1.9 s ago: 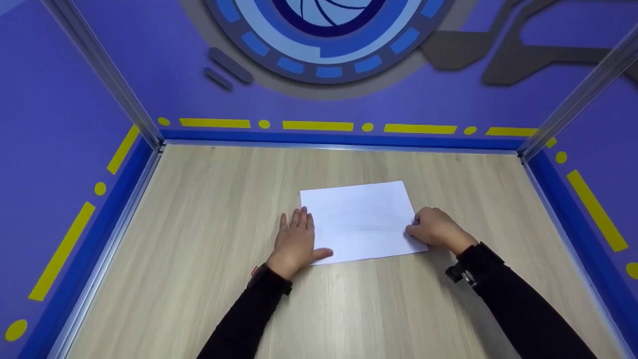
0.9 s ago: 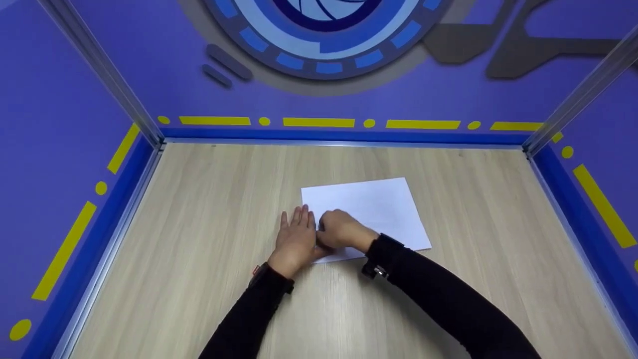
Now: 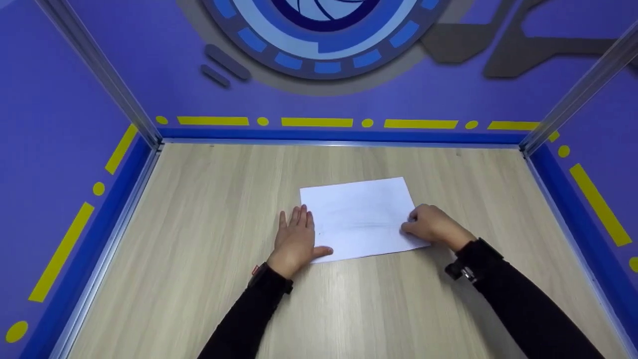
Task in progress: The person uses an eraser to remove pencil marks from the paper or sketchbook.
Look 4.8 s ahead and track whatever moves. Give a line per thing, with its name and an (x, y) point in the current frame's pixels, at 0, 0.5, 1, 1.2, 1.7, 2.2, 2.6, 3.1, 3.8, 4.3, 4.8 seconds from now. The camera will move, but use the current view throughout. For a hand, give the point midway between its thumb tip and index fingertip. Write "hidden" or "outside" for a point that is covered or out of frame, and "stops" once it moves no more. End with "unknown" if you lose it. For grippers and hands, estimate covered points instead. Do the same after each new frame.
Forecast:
small blue-sleeved eraser: (410, 220) (409, 219) (364, 220) (340, 225) (327, 222) (395, 217) (406, 217) (381, 207) (327, 207) (372, 205) (417, 207)
right hand: (412, 231) (412, 230) (368, 232) (345, 237) (333, 235) (396, 229) (406, 228) (382, 217) (330, 220) (372, 218) (416, 221)

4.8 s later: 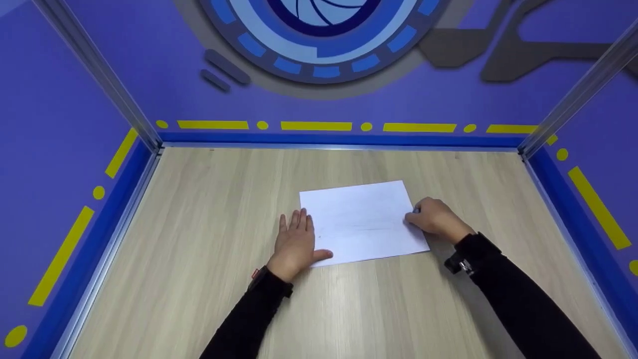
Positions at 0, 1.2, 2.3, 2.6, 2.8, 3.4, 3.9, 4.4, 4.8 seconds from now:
small blue-sleeved eraser: (416, 210) (321, 207) (417, 212) (405, 212) (387, 210) (321, 208) (363, 209) (406, 212) (406, 212)
right hand: (415, 224) (326, 218) (420, 223) (403, 223) (388, 221) (326, 220) (366, 221) (405, 223) (404, 223)

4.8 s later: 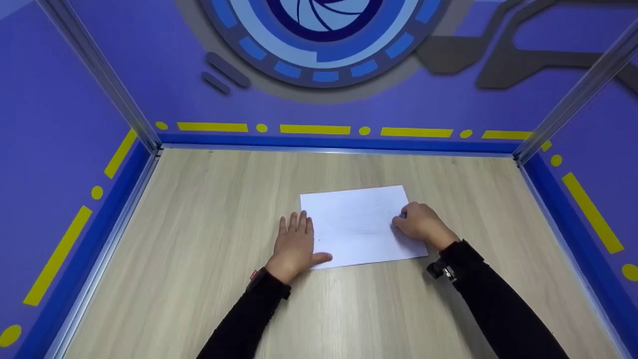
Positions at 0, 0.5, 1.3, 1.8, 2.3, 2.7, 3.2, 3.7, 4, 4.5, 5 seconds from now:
small blue-sleeved eraser: (403, 215) (340, 218) (355, 222) (415, 224) (395, 223) (341, 226) (331, 228) (392, 224) (409, 225) (379, 226) (323, 232)
right hand: (401, 226) (342, 228) (358, 234) (414, 236) (396, 233) (345, 239) (333, 242) (395, 237) (413, 237) (382, 237) (329, 244)

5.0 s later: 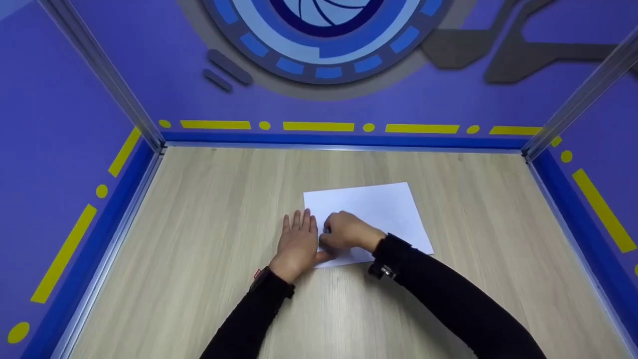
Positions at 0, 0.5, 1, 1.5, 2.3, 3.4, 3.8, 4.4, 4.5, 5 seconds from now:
small blue-sleeved eraser: (327, 230) (371, 222) (418, 223) (398, 217) (331, 207) (406, 212) (404, 209) (399, 205) (399, 203) (367, 202)
right hand: (333, 243) (377, 233) (422, 233) (399, 228) (334, 218) (407, 223) (404, 223) (399, 216) (398, 215) (368, 213)

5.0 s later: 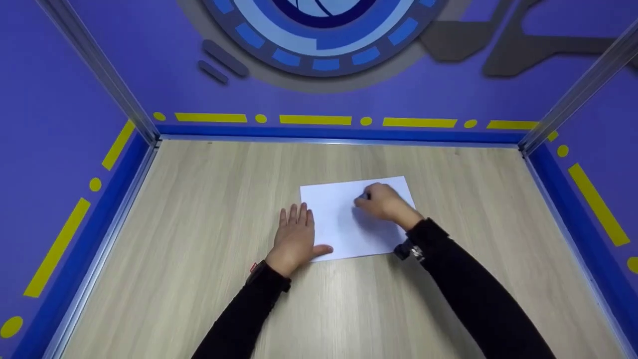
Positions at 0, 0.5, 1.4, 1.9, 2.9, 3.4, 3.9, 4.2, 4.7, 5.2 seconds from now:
small blue-sleeved eraser: (364, 196) (325, 206) (404, 202) (392, 202) (327, 207) (391, 206) (405, 209) (400, 208) (364, 210) (323, 216)
right hand: (366, 207) (328, 219) (403, 214) (394, 214) (329, 219) (389, 219) (404, 221) (400, 219) (366, 221) (327, 228)

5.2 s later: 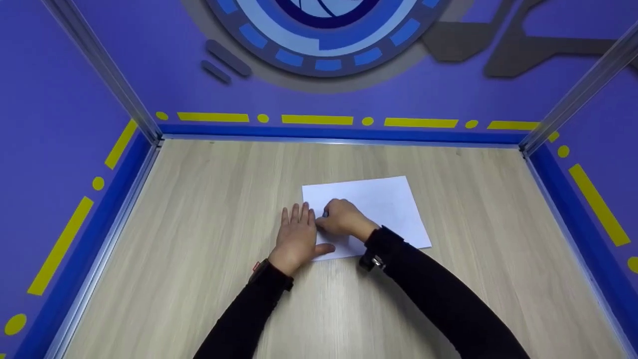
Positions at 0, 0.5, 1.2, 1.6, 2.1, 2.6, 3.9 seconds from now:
small blue-sleeved eraser: (325, 215) (370, 211) (412, 213) (381, 211) (325, 221) (371, 215) (366, 216)
right hand: (328, 227) (372, 225) (412, 225) (385, 223) (331, 232) (372, 230) (370, 228)

